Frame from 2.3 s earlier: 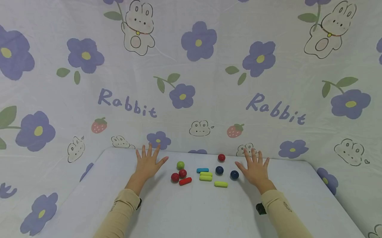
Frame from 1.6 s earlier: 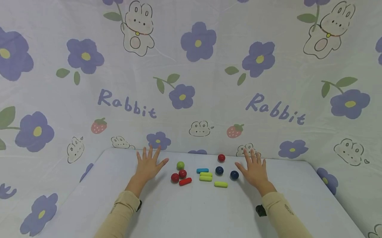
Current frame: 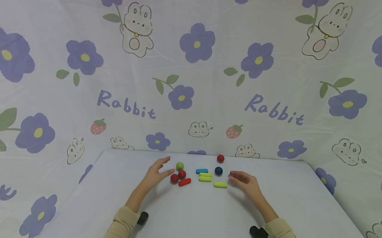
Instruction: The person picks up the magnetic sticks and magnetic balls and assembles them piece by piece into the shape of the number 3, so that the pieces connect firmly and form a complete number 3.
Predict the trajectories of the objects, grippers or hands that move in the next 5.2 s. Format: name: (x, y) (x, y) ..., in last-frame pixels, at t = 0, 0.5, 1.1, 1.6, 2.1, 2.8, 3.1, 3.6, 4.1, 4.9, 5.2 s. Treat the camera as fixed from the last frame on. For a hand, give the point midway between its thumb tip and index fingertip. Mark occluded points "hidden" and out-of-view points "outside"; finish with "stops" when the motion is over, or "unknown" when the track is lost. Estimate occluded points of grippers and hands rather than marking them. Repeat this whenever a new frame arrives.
red magnetic stick: (184, 182) (184, 182) (184, 182) (184, 182) (184, 182) (185, 182) (185, 183) (187, 184) (187, 185) (190, 189) (190, 190)
left hand: (177, 160) (182, 163) (186, 169) (189, 172) (191, 173) (190, 176) (190, 178) (191, 179) (191, 180) (192, 183) (192, 184)
right hand: (230, 170) (229, 172) (229, 172) (230, 172) (230, 172) (234, 169) (237, 166) (242, 162) (239, 162) (236, 165) (235, 165)

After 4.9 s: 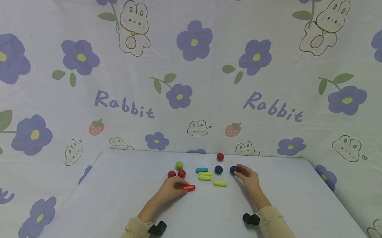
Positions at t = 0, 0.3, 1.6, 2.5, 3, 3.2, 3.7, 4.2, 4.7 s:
red magnetic stick: (189, 188) (189, 189) (189, 190) (192, 192) (194, 193) stops
dark blue magnetic ball: (234, 170) (234, 170) (231, 172) (219, 180) (217, 183) (216, 184) (213, 187) (209, 190) (207, 191)
right hand: (235, 163) (234, 164) (232, 166) (221, 173) (219, 176) (218, 177) (215, 179) (212, 181) (210, 182)

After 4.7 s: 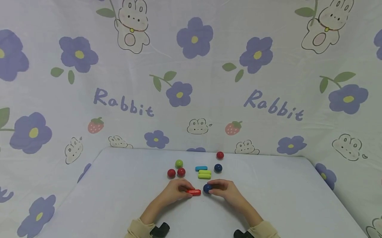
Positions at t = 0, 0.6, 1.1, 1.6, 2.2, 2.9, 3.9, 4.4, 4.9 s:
left hand: (197, 186) (197, 185) (197, 185) (197, 186) (198, 185) (197, 177) (188, 167) (184, 165) (181, 165)

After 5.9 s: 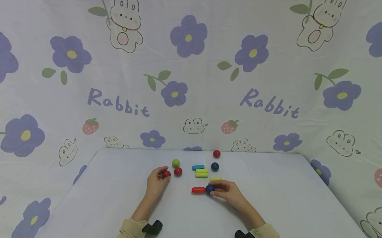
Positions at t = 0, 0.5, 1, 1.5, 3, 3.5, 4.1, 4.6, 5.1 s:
red magnetic ball: (167, 175) (168, 176) (174, 179) (178, 183) (185, 188) (187, 188) stops
left hand: (174, 167) (176, 170) (180, 174) (184, 176) (190, 181) (192, 181) (195, 180) (202, 180) (205, 182)

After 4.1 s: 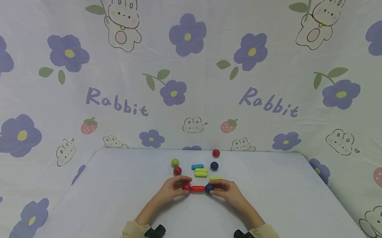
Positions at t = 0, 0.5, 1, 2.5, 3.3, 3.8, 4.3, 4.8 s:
left hand: (194, 179) (202, 180) (204, 181) stops
right hand: (211, 180) (211, 181) (211, 181) (216, 167) stops

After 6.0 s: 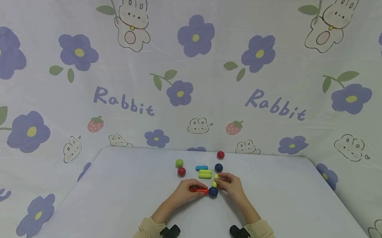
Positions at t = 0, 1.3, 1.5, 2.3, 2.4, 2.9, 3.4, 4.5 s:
right hand: (217, 172) (225, 164) (224, 163) (219, 162) (220, 163) (221, 163) stops

